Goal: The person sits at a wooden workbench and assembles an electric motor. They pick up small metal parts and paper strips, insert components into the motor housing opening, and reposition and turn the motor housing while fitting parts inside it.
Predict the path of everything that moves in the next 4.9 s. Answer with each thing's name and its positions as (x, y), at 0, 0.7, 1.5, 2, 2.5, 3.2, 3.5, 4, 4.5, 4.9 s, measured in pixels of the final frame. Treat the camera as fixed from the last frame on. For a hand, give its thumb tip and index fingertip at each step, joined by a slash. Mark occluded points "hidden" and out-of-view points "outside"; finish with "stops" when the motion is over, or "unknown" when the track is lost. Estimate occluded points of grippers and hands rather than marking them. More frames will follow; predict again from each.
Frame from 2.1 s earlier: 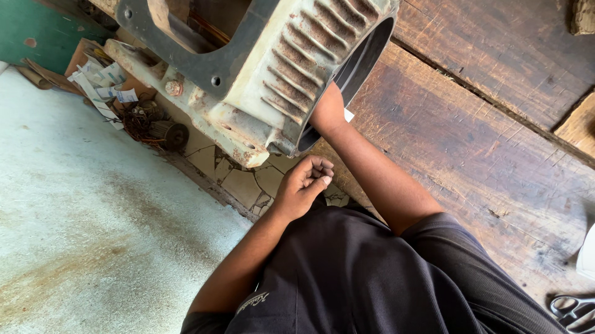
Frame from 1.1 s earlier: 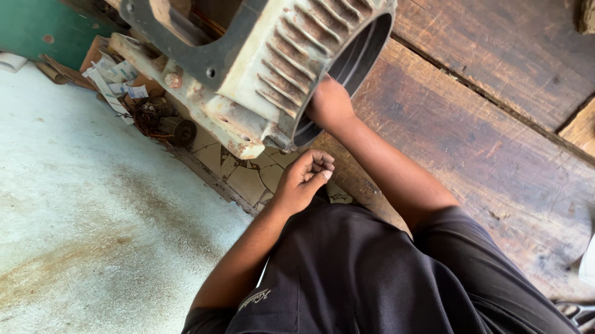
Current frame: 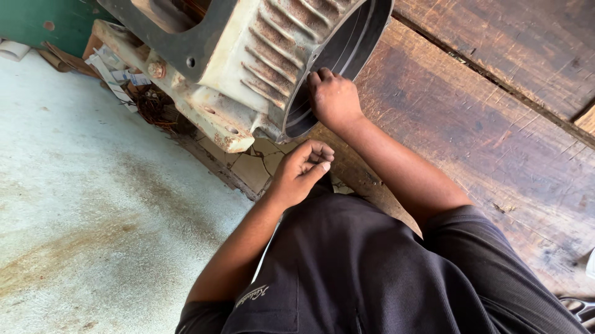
left hand: (327, 165)/(329, 154) (332, 165)/(334, 154) (338, 166)/(341, 153) (342, 166)/(344, 152) (341, 167)/(344, 153) (341, 165)/(343, 152) (328, 170)/(330, 157) (310, 178)/(310, 165) (238, 149)/(241, 142) (190, 114)/(194, 109)
right hand: (313, 89)/(318, 84) (305, 91)/(312, 77) (306, 77)/(308, 62) (303, 74)/(309, 65) (300, 76)/(301, 67) (301, 70)/(305, 60) (309, 78)/(303, 64) (317, 75)/(312, 69) (269, 181)/(261, 178) (178, 135)/(175, 124)

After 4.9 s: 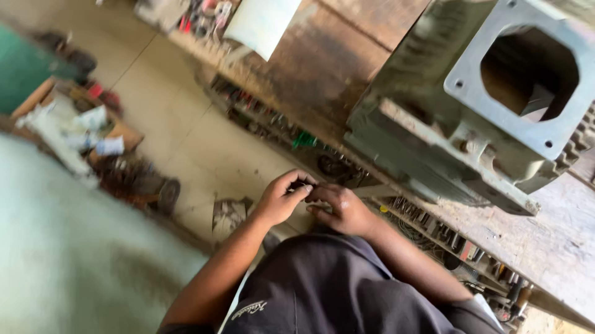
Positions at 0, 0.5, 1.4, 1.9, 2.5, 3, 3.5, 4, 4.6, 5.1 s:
left hand: (308, 188)/(312, 183) (322, 113)/(325, 111) (404, 167)/(402, 172) (405, 169)/(402, 176) (403, 169)/(402, 179) (405, 161)/(403, 166) (400, 163)/(409, 169) (320, 180)/(320, 188) (413, 241)/(408, 246) (457, 246)/(457, 248)
right hand: (312, 211)/(308, 199) (302, 142)/(308, 122) (314, 142)/(338, 141) (314, 139)/(335, 138) (316, 132)/(336, 129) (311, 136)/(331, 133) (310, 138)/(327, 134) (311, 181)/(320, 170) (422, 253)/(428, 254) (459, 249)/(460, 251)

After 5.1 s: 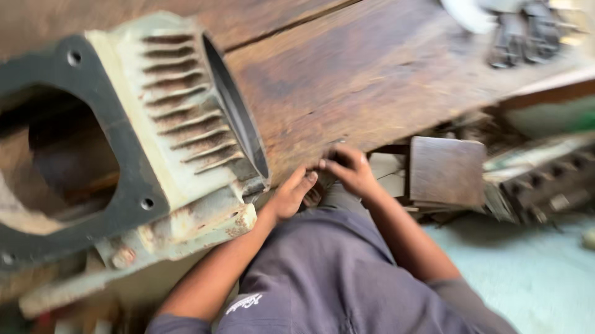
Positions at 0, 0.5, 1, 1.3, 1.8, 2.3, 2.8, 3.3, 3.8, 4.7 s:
left hand: (313, 174)/(323, 166) (291, 201)/(290, 193) (302, 214)/(300, 206) (305, 210)/(303, 203) (305, 194)/(303, 188) (305, 194)/(300, 188) (267, 251)/(266, 244) (75, 239)/(80, 227) (178, 115)/(190, 112) (187, 161)/(198, 170)
right hand: (323, 166)/(327, 164) (224, 168)/(214, 154) (207, 159)/(193, 152) (204, 153)/(192, 147) (205, 158)/(194, 150) (210, 159)/(197, 155) (207, 163)/(194, 155) (244, 128)/(232, 109) (162, 313)/(150, 309) (134, 219)/(145, 209)

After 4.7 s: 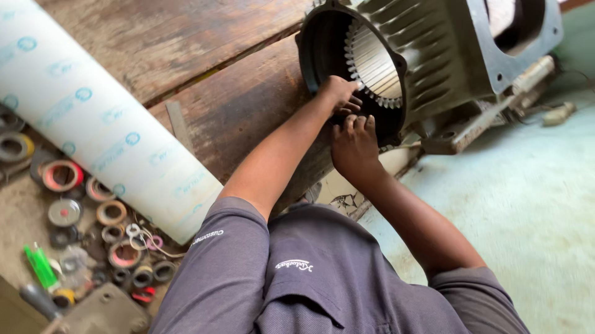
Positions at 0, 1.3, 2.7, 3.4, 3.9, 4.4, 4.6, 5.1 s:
curved white insulation paper strip: hidden hidden hidden outside outside (518, 29) (520, 64) (495, 115)
left hand: (369, 79)/(367, 90) (364, 92)/(367, 93) (439, 123)/(442, 128) (452, 70)/(448, 76) (426, 80)/(425, 83) (459, 68)/(455, 68) (451, 90)/(447, 89) (434, 122)/(430, 120)
right hand: (338, 137)/(343, 127) (334, 128)/(353, 112) (465, 140)/(469, 131) (507, 36)/(512, 29) outside (485, 44)/(491, 38) (493, 73)/(501, 66) (474, 123)/(468, 107)

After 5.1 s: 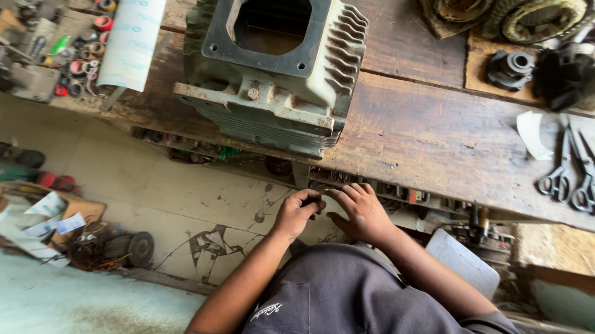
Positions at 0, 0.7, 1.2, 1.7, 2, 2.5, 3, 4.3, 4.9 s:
curved white insulation paper strip: (331, 205) (367, 186) (439, 169) (467, 146) (476, 156) (483, 156) stops
left hand: (321, 203)/(321, 200) (348, 180)/(348, 178) (381, 176)/(380, 172) (365, 182)/(363, 182) (248, 179)/(239, 181) (205, 117)/(214, 115) (247, 115)/(259, 120) (238, 75)/(243, 72) (237, 39)/(243, 37)
right hand: (333, 217)/(329, 189) (364, 200)/(358, 172) (401, 187)/(400, 162) (422, 153)/(429, 133) (432, 148)/(449, 128) (357, 140)/(374, 119) (370, 169)/(362, 162) (406, 45)/(399, 49) (396, 27)/(385, 36)

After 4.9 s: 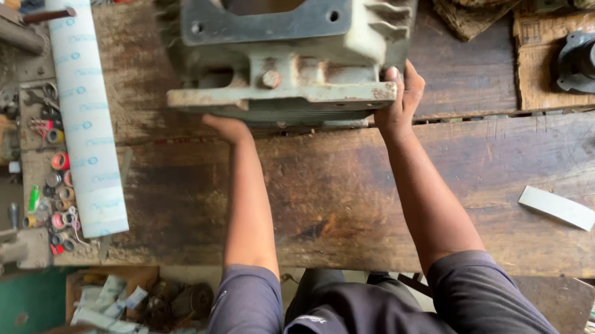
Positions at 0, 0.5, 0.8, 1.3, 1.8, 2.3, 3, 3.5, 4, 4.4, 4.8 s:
left hand: (199, 114)/(207, 100) (174, 58)/(188, 45) outside outside outside outside (260, 22)/outside (269, 144)/(227, 120) unknown
right hand: (393, 73)/(380, 74) (430, 34)/(430, 20) outside outside outside outside (316, 33)/outside (344, 148)/(345, 115) (328, 168)/(321, 154) (318, 237)/(315, 226) (320, 248)/(315, 244)

